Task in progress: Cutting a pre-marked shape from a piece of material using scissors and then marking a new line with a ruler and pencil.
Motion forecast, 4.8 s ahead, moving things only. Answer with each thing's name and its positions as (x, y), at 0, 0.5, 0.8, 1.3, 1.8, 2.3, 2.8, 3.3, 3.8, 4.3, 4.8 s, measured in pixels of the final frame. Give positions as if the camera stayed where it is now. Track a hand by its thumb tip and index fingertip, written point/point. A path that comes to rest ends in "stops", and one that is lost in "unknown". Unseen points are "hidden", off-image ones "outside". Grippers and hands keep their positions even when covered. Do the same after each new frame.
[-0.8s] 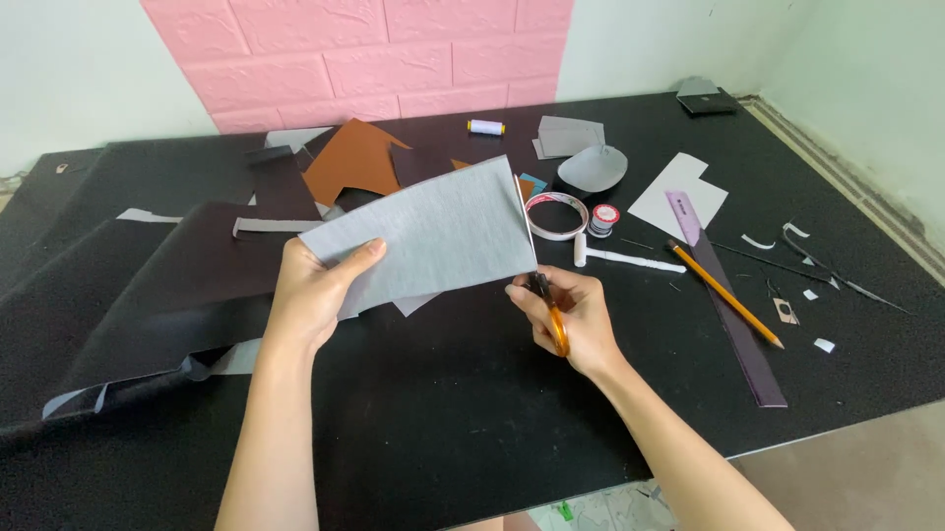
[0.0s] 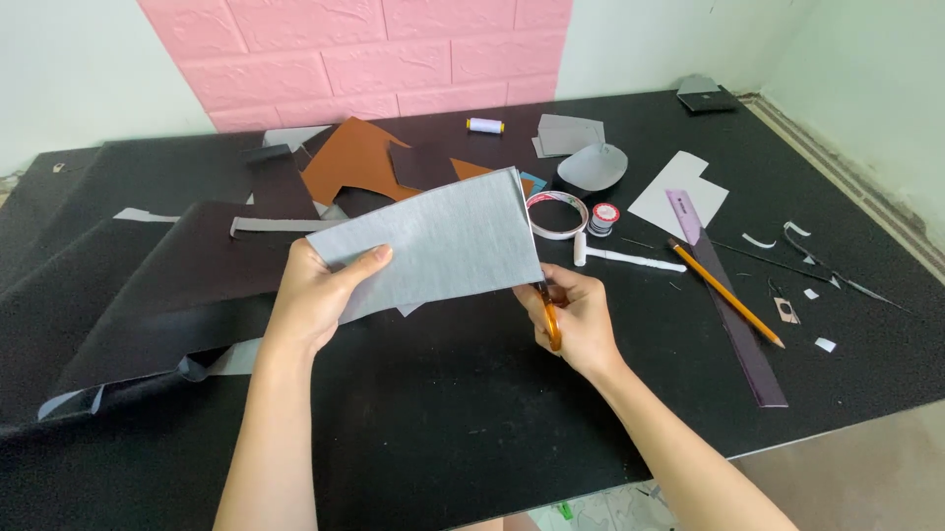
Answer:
grey rectangular piece of material: (433, 245) (436, 251) (439, 259) (439, 258) (436, 257) (424, 241) (445, 362) (466, 391) (455, 381) (461, 391) (461, 391)
orange-handled scissors: (545, 292) (548, 287) (549, 286) (547, 285) (560, 264) (563, 260) (545, 291) (570, 339) stops
orange pencil: (727, 295) (727, 295) (727, 295) (727, 295) (727, 295) (727, 295) (727, 295) (727, 295) (713, 282) (726, 293) (700, 259)
left hand: (396, 252)/(393, 238) (401, 256)/(399, 244) (407, 264)/(405, 253) (407, 258)/(405, 248) (404, 253)/(401, 242) (392, 247)/(388, 238) (408, 316)/(415, 293) (475, 350)/(490, 333) (504, 377)/(497, 323) (439, 330)/(408, 271) (432, 326)/(423, 278)
right hand: (513, 287)/(508, 267) (516, 289)/(509, 273) (519, 297)/(512, 277) (520, 298)/(510, 275) (541, 281)/(533, 268) (530, 264)/(527, 258) (536, 328)/(552, 294) (593, 359)/(589, 344) (698, 282)/(736, 260) (714, 298)/(737, 291) (703, 281)/(693, 268)

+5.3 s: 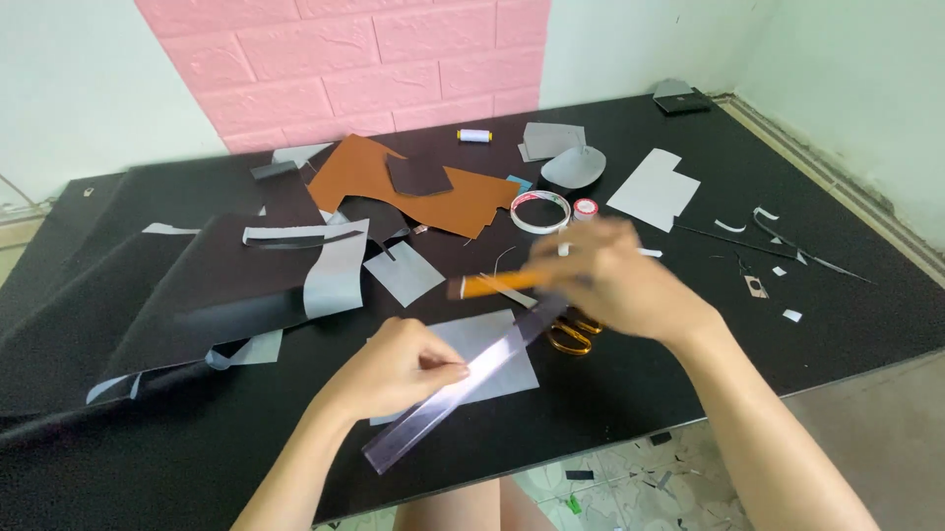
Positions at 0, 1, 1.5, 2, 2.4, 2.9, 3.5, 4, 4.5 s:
purple transparent ruler: (470, 378) (514, 376) (518, 378) stops
orange pencil: (517, 280) (535, 308) (567, 258) (600, 274) (618, 312) (592, 314) stops
left hand: (468, 370)/(464, 387) (539, 407)/(507, 330) (540, 414)/(509, 328) stops
right hand: (552, 286)/(527, 282) (524, 326)/(536, 340) (547, 274)/(575, 320) (561, 273)/(540, 307) (555, 277)/(551, 325) (531, 295)/(540, 311) stops

